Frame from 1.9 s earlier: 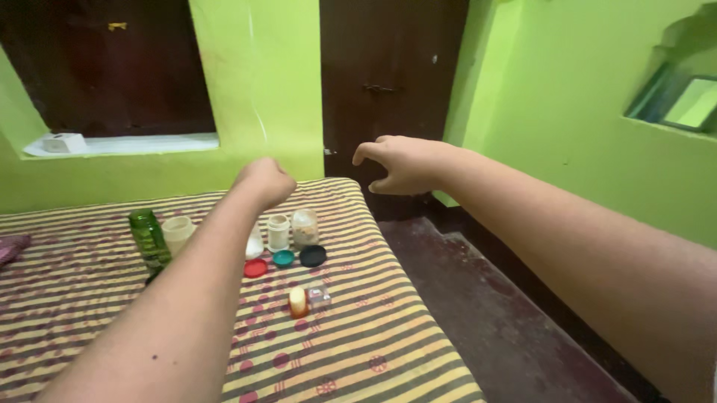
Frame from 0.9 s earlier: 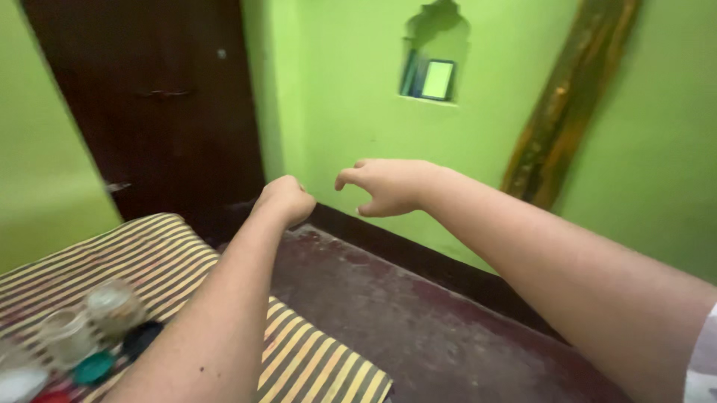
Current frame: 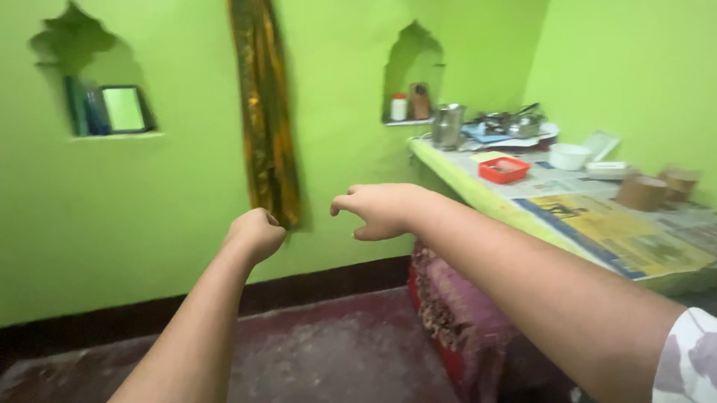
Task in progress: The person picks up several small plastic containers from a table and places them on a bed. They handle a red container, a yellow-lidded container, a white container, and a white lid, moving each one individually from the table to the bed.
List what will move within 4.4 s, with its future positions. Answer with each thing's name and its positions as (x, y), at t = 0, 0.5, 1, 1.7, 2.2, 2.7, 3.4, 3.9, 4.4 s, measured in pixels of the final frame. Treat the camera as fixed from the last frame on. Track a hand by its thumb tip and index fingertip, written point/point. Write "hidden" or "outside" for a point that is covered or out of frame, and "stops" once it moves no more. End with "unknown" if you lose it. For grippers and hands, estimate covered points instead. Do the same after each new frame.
left hand: (274, 235)/(275, 231) (417, 186)/(412, 183) (494, 176)/(485, 175) (502, 143)/(500, 141) (510, 154)/(507, 151) (521, 136)/(518, 134) (549, 124)/(544, 125) (543, 122)/(539, 121) (531, 131)/(528, 132)
right hand: (358, 238)/(334, 213) (515, 193)/(491, 171) (581, 179)/(560, 159) (590, 142)/(579, 126) (595, 146)/(588, 129) (627, 133)/(617, 119) (653, 123)/(638, 112) (648, 128)/(639, 114) (598, 132)/(591, 124)

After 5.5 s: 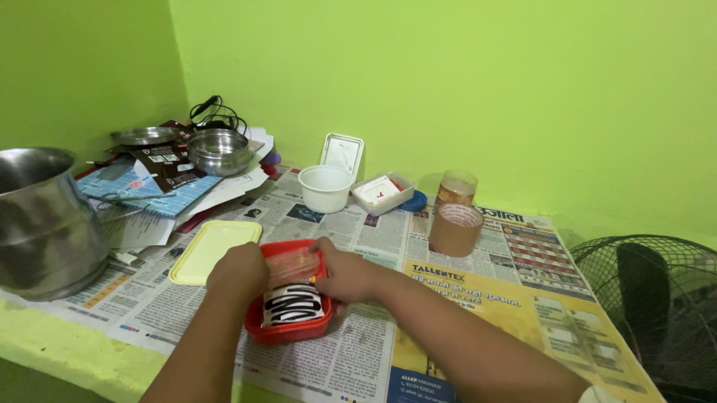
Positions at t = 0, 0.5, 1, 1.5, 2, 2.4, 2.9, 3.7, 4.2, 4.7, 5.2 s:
red plastic container: (291, 291) (299, 199) (338, 135) (427, 122) (400, 79) hidden hidden hidden hidden hidden hidden
left hand: (257, 270)/(255, 263) (248, 187)/(241, 182) (258, 106)/(272, 144) (312, 108)/(318, 128) (216, 74)/(200, 105) unknown
right hand: (318, 284)/(315, 252) (334, 195)/(321, 202) (366, 131)/(337, 142) (416, 105)/(381, 119) (377, 55)/(327, 78) (128, 40)/(12, 98) unknown

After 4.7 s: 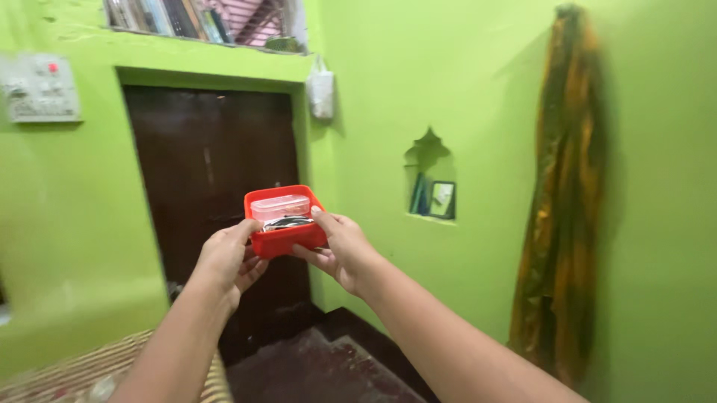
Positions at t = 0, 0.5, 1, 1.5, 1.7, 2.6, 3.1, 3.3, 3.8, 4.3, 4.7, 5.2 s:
red plastic container: (286, 221) (161, 241) (35, 278) outside outside outside outside outside outside outside outside outside
left hand: (257, 222)/(264, 227) (116, 245)/(121, 253) outside outside outside outside outside outside outside outside outside outside
right hand: (318, 208)/(308, 218) (200, 223)/(191, 236) (83, 256)/(71, 273) (7, 292)/(6, 309) outside (28, 264)/(5, 289) (14, 285)/outside (5, 292)/outside outside outside outside outside

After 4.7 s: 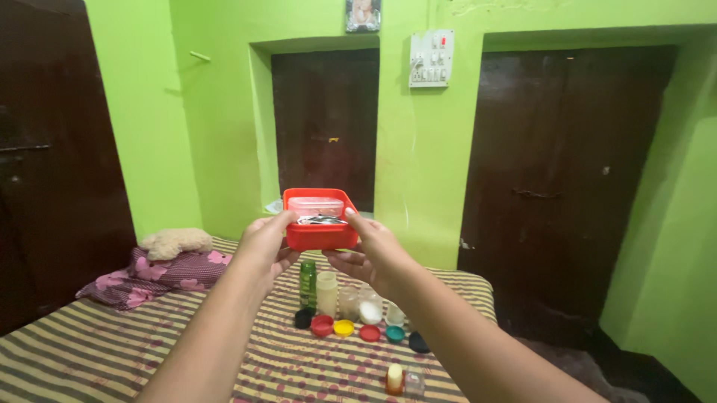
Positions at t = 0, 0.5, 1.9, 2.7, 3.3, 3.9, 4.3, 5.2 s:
red plastic container: (319, 219) (335, 204) (292, 222) (274, 227) (299, 209) (367, 204) (382, 209) (411, 244)
left hand: (293, 213)/(296, 218) (311, 200)/(313, 204) (269, 216)/(272, 223) (254, 224)/(258, 229) (280, 205)/(281, 210) (353, 199)/(353, 205) (372, 204)/(374, 210) (402, 244)/(405, 247)
right hand: (349, 212)/(342, 224) (366, 192)/(351, 207) (314, 214)/(307, 224) (290, 220)/(290, 230) (316, 203)/(314, 213) (379, 201)/(379, 209) (391, 207)/(392, 217) (419, 245)/(420, 250)

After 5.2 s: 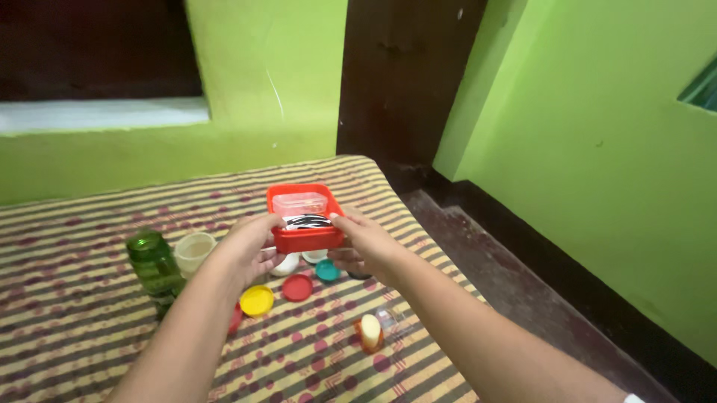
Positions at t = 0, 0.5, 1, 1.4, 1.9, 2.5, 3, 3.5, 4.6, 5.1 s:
red plastic container: (305, 217) (277, 254) (266, 301) (277, 325) (281, 321) (294, 326) (291, 322) (300, 324) (294, 309) (294, 309)
left hand: (283, 223)/(285, 222) (260, 260)/(262, 259) (256, 318)/(242, 313) (270, 348)/(254, 341) (274, 354)/(259, 341) (280, 361)/(270, 342) (281, 356)/(266, 339) (289, 360)/(277, 344) (283, 326)/(280, 328) (268, 268)/(270, 266)
right hand: (336, 220)/(329, 223) (304, 254)/(302, 260) (292, 312)/(294, 312) (300, 341)/(303, 341) (301, 344)/(307, 341) (304, 360)/(318, 357) (302, 348)/(318, 347) (309, 350)/(322, 350) (323, 305)/(322, 311) (336, 264)/(335, 269)

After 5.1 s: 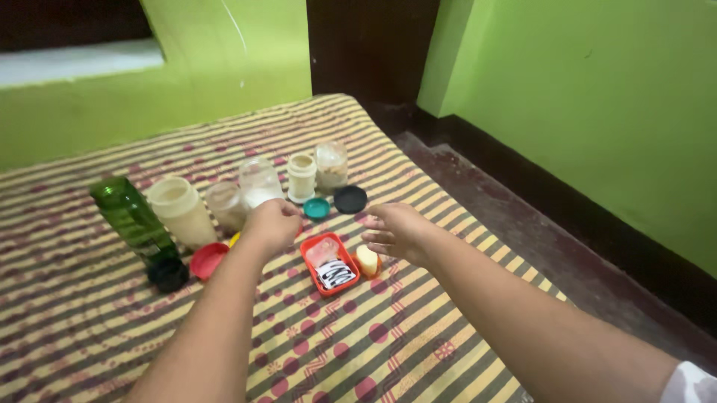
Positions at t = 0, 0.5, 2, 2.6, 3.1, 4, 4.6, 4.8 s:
left hand: (296, 222)/(297, 220) (305, 131)/(309, 129) outside unknown
right hand: (369, 209)/(367, 216) (445, 120)/(430, 129) unknown

